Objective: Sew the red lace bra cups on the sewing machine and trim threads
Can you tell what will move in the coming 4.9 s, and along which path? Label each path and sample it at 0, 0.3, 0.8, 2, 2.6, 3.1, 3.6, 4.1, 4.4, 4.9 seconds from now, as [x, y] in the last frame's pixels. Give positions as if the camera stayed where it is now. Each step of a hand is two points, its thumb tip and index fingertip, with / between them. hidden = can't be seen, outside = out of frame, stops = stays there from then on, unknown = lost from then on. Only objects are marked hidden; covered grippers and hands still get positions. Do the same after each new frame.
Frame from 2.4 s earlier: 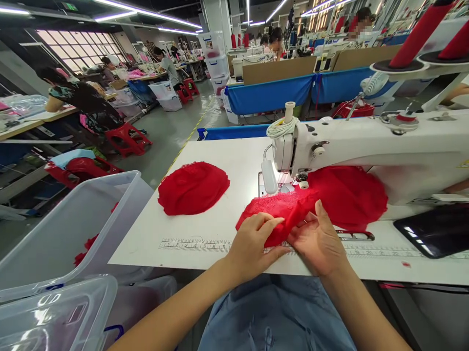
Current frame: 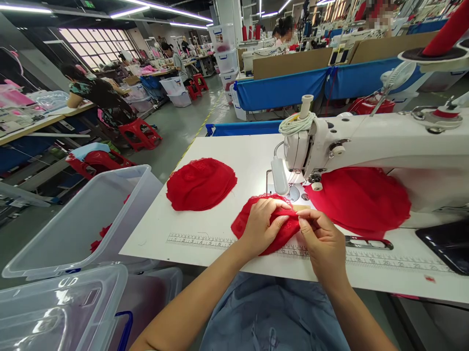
red lace bra cup: [265, 221] [264, 222] [263, 222] [274, 224] [274, 228] [273, 272] [284, 236] [284, 243] [282, 239] [288, 239]
left hand: [286, 214]/[289, 212] [281, 212]/[289, 216] [280, 213]/[288, 216] [232, 204]/[236, 210] [250, 225]/[244, 226] [277, 248]/[268, 249] [278, 220]/[278, 220] [290, 229]/[284, 244] [287, 225]/[279, 238] [281, 224]/[282, 230]
right hand: [299, 218]/[297, 215] [296, 218]/[293, 216] [296, 217]/[292, 215] [309, 226]/[309, 224] [310, 224]/[308, 217] [279, 237]/[267, 230] [305, 227]/[298, 224] [289, 222]/[285, 228] [291, 230]/[289, 237] [362, 256]/[356, 243]

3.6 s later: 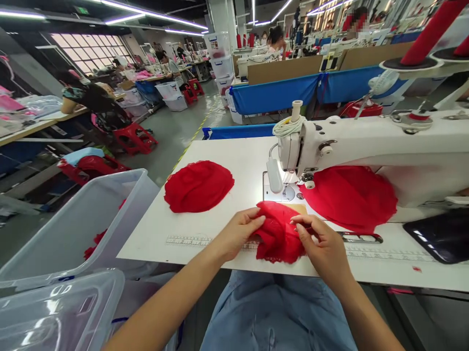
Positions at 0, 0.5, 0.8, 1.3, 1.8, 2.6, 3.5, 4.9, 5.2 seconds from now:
red lace bra cup: [279, 233] [279, 239] [277, 236] [282, 235] [280, 235] [283, 245] [281, 254] [274, 256] [273, 256]
black and red thread snips: [358, 237] [358, 237] [358, 237] [352, 238] [343, 247] [292, 228] hidden [291, 231] [291, 230]
left hand: [272, 217]/[273, 218] [284, 226]/[279, 241] [281, 222]/[275, 235] [275, 220]/[277, 227] [276, 221]/[281, 229] [284, 224]/[291, 230] [284, 239]/[275, 246] [279, 214]/[281, 215] [279, 215]/[281, 216]
right hand: [299, 223]/[292, 221] [283, 219]/[280, 225] [286, 226]/[283, 233] [352, 249]/[347, 237] [343, 250]/[339, 242] [306, 232]/[293, 219] unknown

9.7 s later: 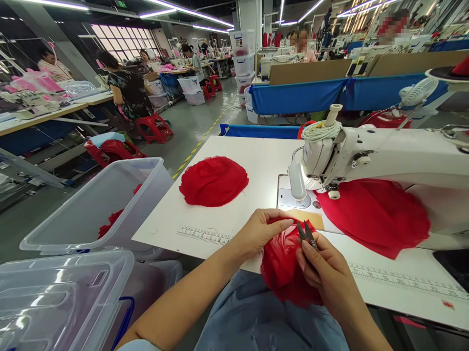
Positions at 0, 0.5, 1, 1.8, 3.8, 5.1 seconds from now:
red lace bra cup: [289, 263] [288, 264] [288, 267] [294, 267] stops
black and red thread snips: [309, 238] [307, 237] [310, 236] [326, 238] [339, 233] [325, 237]
left hand: [300, 223]/[301, 223] [300, 223]/[301, 223] [302, 228]/[304, 234] stops
right hand: [302, 239]/[304, 254] [301, 238]/[302, 253] [307, 234]/[305, 253] [303, 229]/[305, 229] [318, 227]/[315, 227] [307, 227]/[307, 230]

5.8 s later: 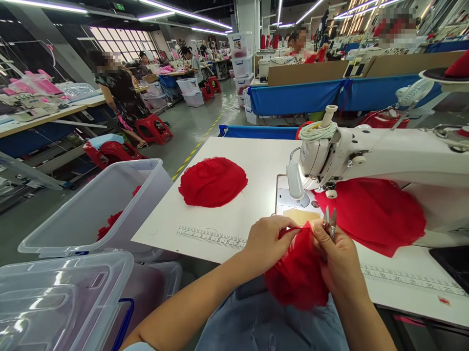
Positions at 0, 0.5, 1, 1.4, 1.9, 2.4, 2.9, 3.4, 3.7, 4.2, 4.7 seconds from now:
red lace bra cup: [297, 268] [298, 267] [295, 258] [300, 255] [294, 255] stops
black and red thread snips: [330, 225] [328, 228] [336, 224] [345, 225] [321, 222] [338, 218] [326, 227] [322, 222] [328, 218] [322, 225] [320, 229]
left hand: [297, 230]/[302, 233] [297, 227]/[301, 233] [289, 217]/[286, 221] [302, 215]/[299, 218] [304, 214]/[308, 215] [300, 218]/[303, 220] [298, 217]/[301, 217] [298, 223]/[283, 216] [301, 224]/[287, 214] [299, 210]/[288, 224] [298, 202]/[289, 212]
right hand: [313, 223]/[318, 237] [310, 224]/[309, 211] [319, 219]/[319, 226] [326, 218]/[325, 227] [306, 219]/[304, 218] [324, 212]/[325, 220] [313, 227]/[309, 220] [305, 214]/[308, 223] [313, 213]/[310, 215] [309, 219]/[306, 220] [310, 223]/[303, 220]

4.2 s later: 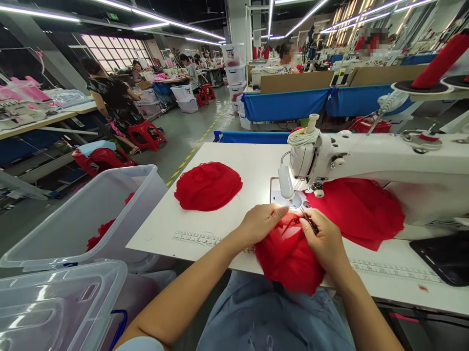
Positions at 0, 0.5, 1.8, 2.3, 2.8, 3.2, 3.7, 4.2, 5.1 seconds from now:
red lace bra cup: [289, 253] [287, 253] [293, 251] [289, 256] [276, 246] [292, 243] [287, 251] [281, 237] [271, 249]
black and red thread snips: [310, 222] [308, 226] [370, 261] [382, 263] stops
left hand: [290, 210]/[281, 224] [288, 202]/[281, 212] [258, 217]/[257, 211] [261, 232]/[259, 232] [276, 224]/[268, 216] [274, 245]/[284, 223] [287, 230]/[280, 239] [287, 233]/[292, 241] [280, 222]/[276, 234]
right hand: [300, 218]/[297, 220] [300, 222]/[295, 219] [366, 262]/[362, 249] [313, 214]/[311, 219] [328, 298]/[320, 291] [313, 257]/[294, 234] [309, 232]/[307, 235] [293, 234]/[287, 235] [288, 233]/[283, 231]

